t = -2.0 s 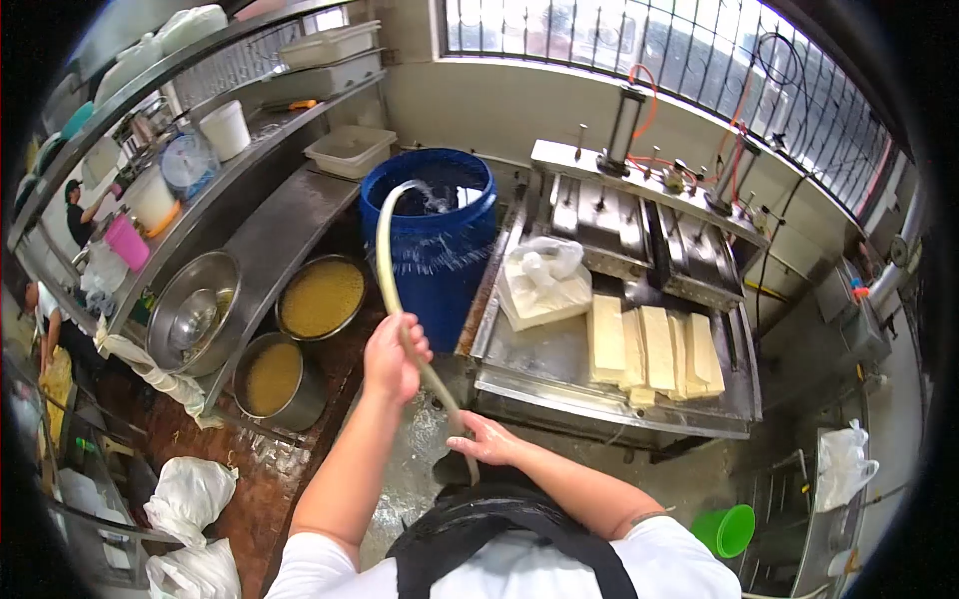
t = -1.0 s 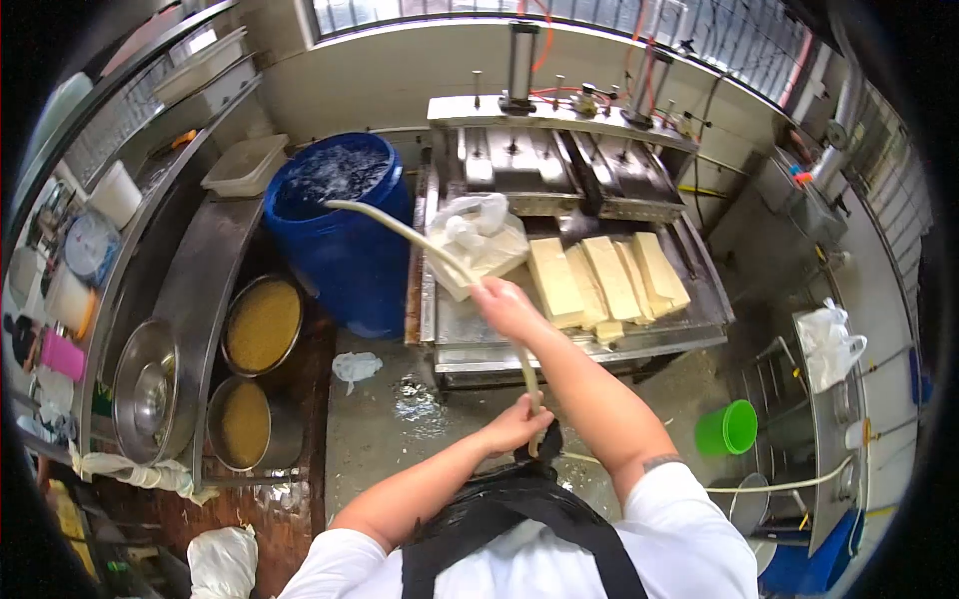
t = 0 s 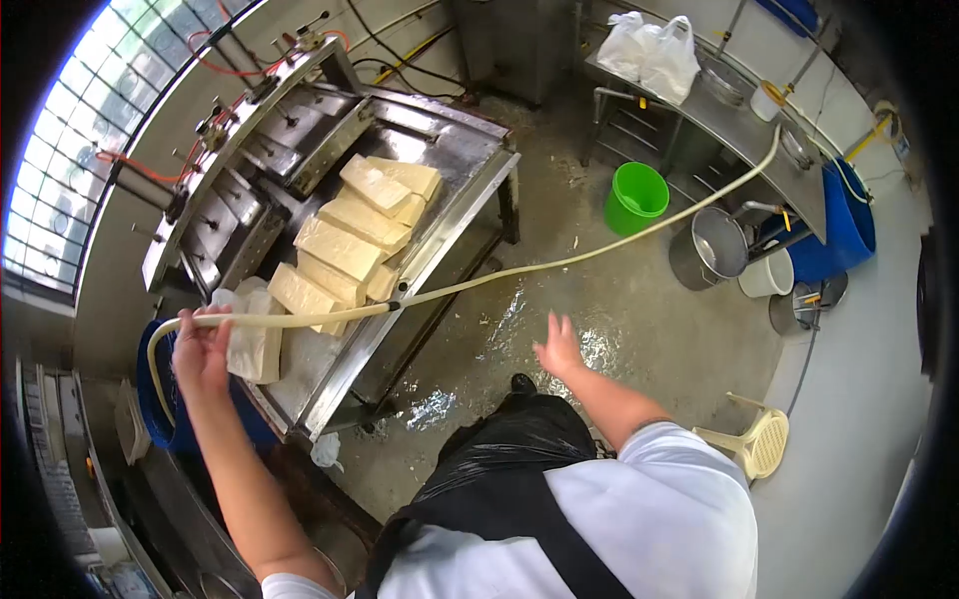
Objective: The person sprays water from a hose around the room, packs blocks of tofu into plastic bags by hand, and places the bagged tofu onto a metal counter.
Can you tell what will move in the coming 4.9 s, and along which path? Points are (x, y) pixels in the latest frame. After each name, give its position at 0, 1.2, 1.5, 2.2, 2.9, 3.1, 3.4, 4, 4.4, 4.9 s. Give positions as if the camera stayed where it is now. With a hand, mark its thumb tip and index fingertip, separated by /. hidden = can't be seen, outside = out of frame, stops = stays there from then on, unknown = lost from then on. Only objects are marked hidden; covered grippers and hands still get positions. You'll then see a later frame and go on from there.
long pale yellow water hose: (465, 285) (422, 188) (183, 99) (124, 98) (206, 93) (212, 99) (207, 117) stops
rectangular tofu slab: (375, 184) (375, 184) (375, 184) (375, 184) (375, 184) (375, 184) (375, 184) (366, 184) (356, 185) (340, 185)
left hand: (182, 309)/(199, 307) (93, 382)/(97, 370) (120, 346)/(128, 343) (118, 287)/(124, 296) (148, 239)/(147, 252) (154, 282)/(152, 290) (175, 327)/(173, 333) (290, 309)/(303, 316) (238, 335)/(207, 359) (240, 348)/(215, 354)
right hand: (537, 344)/(554, 310) (482, 235)/(498, 230) (415, 68)/(436, 72) (269, 66)/(260, 55) (299, 88)/(291, 81) (322, 100)/(313, 87) (341, 139)/(347, 128) (371, 175)/(389, 163) stops

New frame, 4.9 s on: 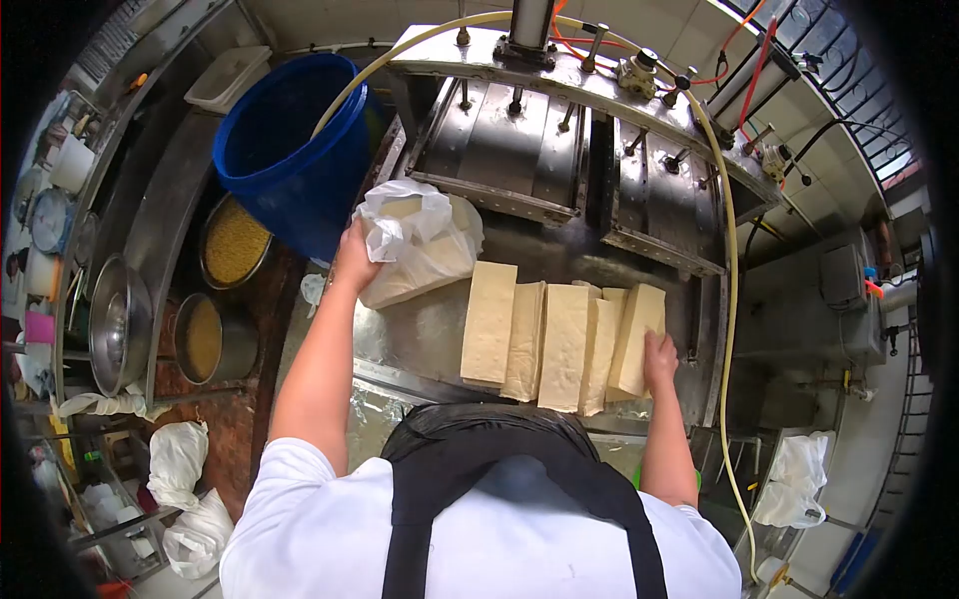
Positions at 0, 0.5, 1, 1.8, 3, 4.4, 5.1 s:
white plastic bag filled with tofu: (420, 241) (421, 243) (396, 252) (382, 314) (409, 308) (391, 305) (398, 309)
left hand: (387, 249)/(360, 211) (404, 257)/(386, 199) (314, 239)/(320, 230) (299, 353)/(306, 344) (367, 328)/(336, 312) (375, 339)/(364, 307) (387, 363)/(390, 317)
right hand: (649, 330)/(667, 331) (651, 319)/(670, 312) (421, 231)/(462, 186) (378, 221)/(375, 212) (418, 274)/(425, 250) (453, 305)/(444, 286) (599, 410)/(609, 401)

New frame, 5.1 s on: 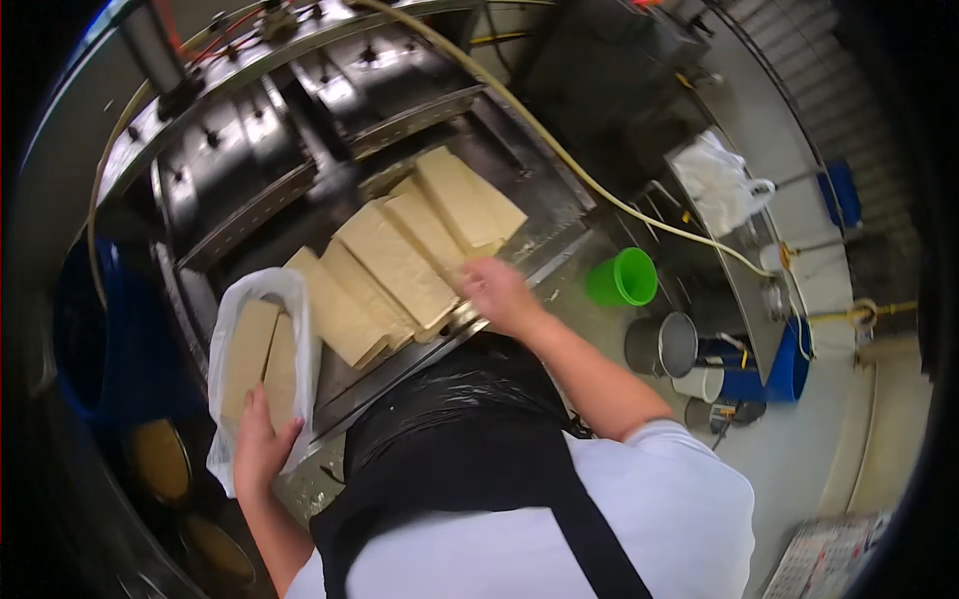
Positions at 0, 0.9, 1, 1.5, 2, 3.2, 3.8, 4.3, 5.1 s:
rectangular tofu slab: (460, 198) (464, 183) (462, 182) (396, 343) (265, 376) (276, 384) (276, 384) (276, 384) hidden
rectangular tofu slab: (494, 210) (494, 210) (494, 210) (494, 210) (494, 210) (494, 210) (478, 194) (271, 283) (262, 398)
left hand: (283, 418)/(251, 383) (318, 389)/(296, 376) (327, 384)/(308, 374) (325, 344)/(343, 342) (238, 421)/(237, 416) (284, 421)/(229, 424) (311, 374)/(279, 368) (311, 373)/(288, 354) (252, 413)/(242, 422)
right hand: (465, 280)/(466, 265) (476, 189)/(460, 183) (489, 184)/(464, 180) (465, 329)/(407, 316) (265, 322)/(255, 296) (423, 210)/(425, 174) (473, 199)/(476, 198) (344, 220)/(329, 183) (277, 333)/(270, 304)

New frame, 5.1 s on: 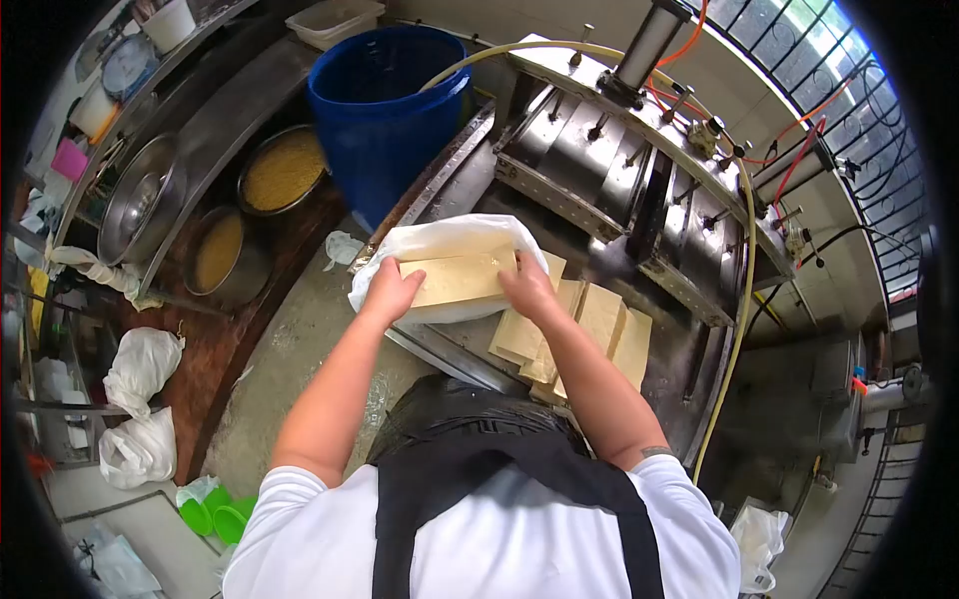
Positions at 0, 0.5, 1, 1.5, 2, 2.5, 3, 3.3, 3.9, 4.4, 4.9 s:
white plastic bag filled with tofu: (450, 265) (450, 265) (462, 262) (449, 258) (454, 260) (423, 273) (538, 549) outside outside outside outside
rectangular tofu slab: (457, 279) (469, 277) (469, 277) (454, 260) (462, 267) (458, 281) outside outside outside outside outside
left hand: (420, 270)/(402, 261) (379, 283)/(349, 266) (398, 235)/(405, 241) (353, 200)/(357, 212) (424, 298)/(409, 260) (313, 203)/(323, 217) (590, 577)/(543, 591) outside outside outside outside
right hand: (500, 271)/(516, 254) (524, 275)/(547, 256) (523, 256)/(543, 246) (568, 252)/(565, 238) (502, 288)/(516, 278) (519, 258)/(522, 249) (642, 590)/(634, 584) outside outside outside outside

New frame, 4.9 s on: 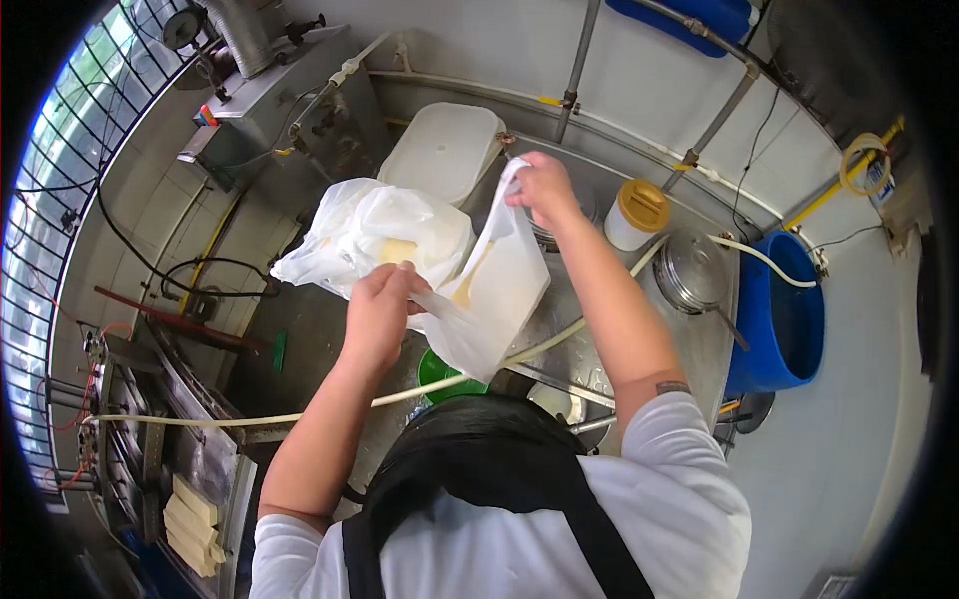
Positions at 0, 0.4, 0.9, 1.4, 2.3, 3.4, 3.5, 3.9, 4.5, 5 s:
long pale yellow water hose: (292, 418) (292, 418) (338, 447) (237, 487) (149, 581) stops
left hand: (410, 266)/(426, 284) (370, 337)/(371, 330) (382, 431)/(381, 430) outside outside unknown
right hand: (516, 170)/(508, 162) (572, 253)/(574, 244) (547, 387)/(550, 377) (446, 435)/(441, 418) outside outside outside outside outside outside

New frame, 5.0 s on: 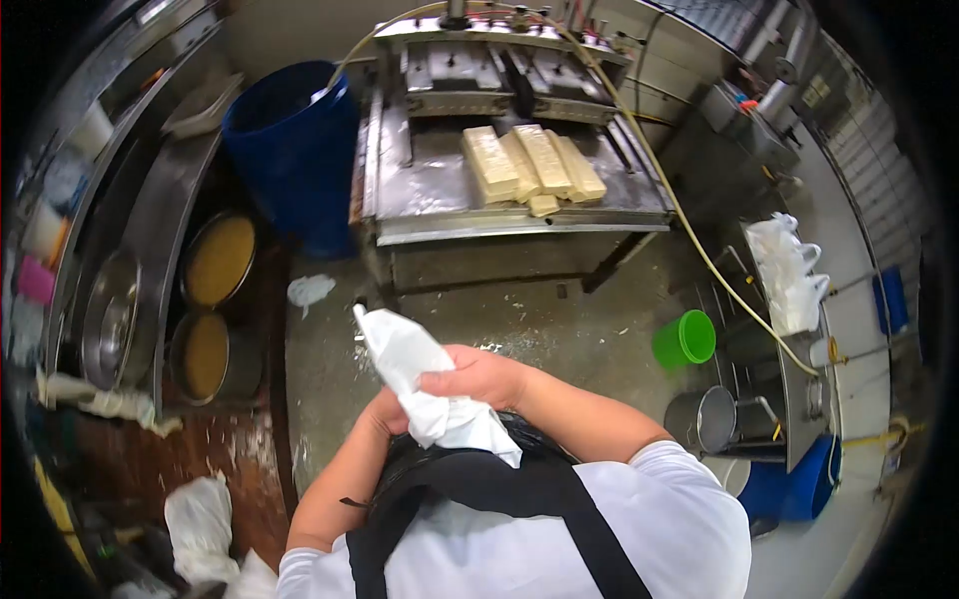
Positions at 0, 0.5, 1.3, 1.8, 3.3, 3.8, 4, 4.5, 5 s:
empty white plastic bag: (432, 389) (423, 158) (618, 138) (646, 84) (404, 96) (407, 114) (406, 74) (408, 92) (418, 83)
left hand: (424, 362)/(452, 365) (370, 250)/(383, 246) (395, 154)/(414, 159) (414, 215)/(412, 190) (354, 148)/(366, 140) (401, 172)/(394, 155) (419, 183)/(417, 171) (439, 168)/(436, 152) (415, 186)/(404, 175)
right hand: (423, 381)/(395, 372) (478, 236)/(475, 242) (531, 261)/(545, 251) (544, 261)/(541, 247) (491, 125)/(484, 130) (462, 144)/(469, 136) (440, 148)/(436, 143) (441, 183)/(428, 163) (440, 165)/(432, 164)

